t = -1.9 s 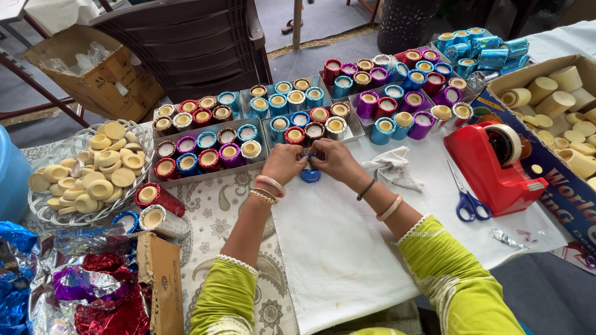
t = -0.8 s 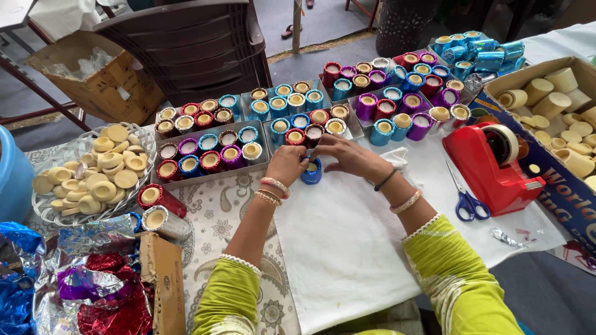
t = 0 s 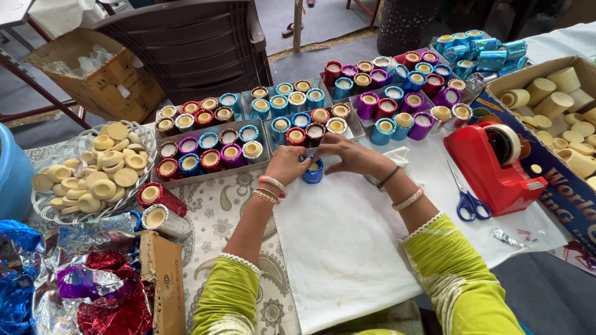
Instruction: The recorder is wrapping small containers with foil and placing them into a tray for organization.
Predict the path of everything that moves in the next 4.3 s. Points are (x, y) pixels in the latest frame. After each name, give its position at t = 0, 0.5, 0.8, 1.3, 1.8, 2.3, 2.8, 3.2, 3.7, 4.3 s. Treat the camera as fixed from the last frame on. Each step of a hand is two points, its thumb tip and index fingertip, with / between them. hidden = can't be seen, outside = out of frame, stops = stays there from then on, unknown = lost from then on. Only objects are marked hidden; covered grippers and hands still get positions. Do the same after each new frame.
blue foil-wrapped container: (312, 171) (312, 171) (311, 169) (311, 169) (312, 173) (310, 173) (310, 166) (309, 162) stops
left hand: (310, 161)/(305, 157) (307, 166)/(306, 158) (309, 179)/(314, 150) (308, 157)/(306, 154) (309, 158)/(304, 154) (309, 162)/(306, 154) (309, 174)/(309, 159) (311, 166)/(307, 160) (312, 169)/(309, 158) (317, 159)/(310, 155)
right hand: (325, 176)/(316, 161) (322, 176)/(315, 163) (324, 168)/(318, 150) (316, 150)/(315, 152) (314, 158)/(321, 157) (317, 164)/(318, 157) (318, 169)/(312, 162) (317, 164)/(312, 147) (318, 165)/(314, 157) (322, 169)/(333, 161)

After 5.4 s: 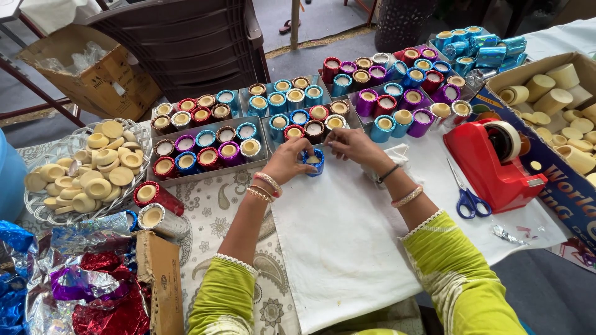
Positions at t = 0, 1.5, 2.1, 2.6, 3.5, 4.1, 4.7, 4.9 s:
small white rag: (397, 158) (397, 158) (397, 158) (397, 158) (316, 150) (359, 151) (365, 156) (365, 156)
left hand: (316, 173)/(309, 155) (303, 152)/(300, 143) (148, 146)/(149, 139) (146, 123)/(143, 114) (306, 152)/(307, 133) (312, 157)/(308, 139) (307, 153)/(311, 141) (304, 151)/(302, 147)
right hand: (328, 143)/(327, 145) (324, 131)/(326, 152) (331, 133)/(333, 152) (344, 136)/(357, 138) (319, 143)/(318, 133) (355, 147)/(354, 136) (318, 148)/(320, 145) (314, 150)/(316, 146)

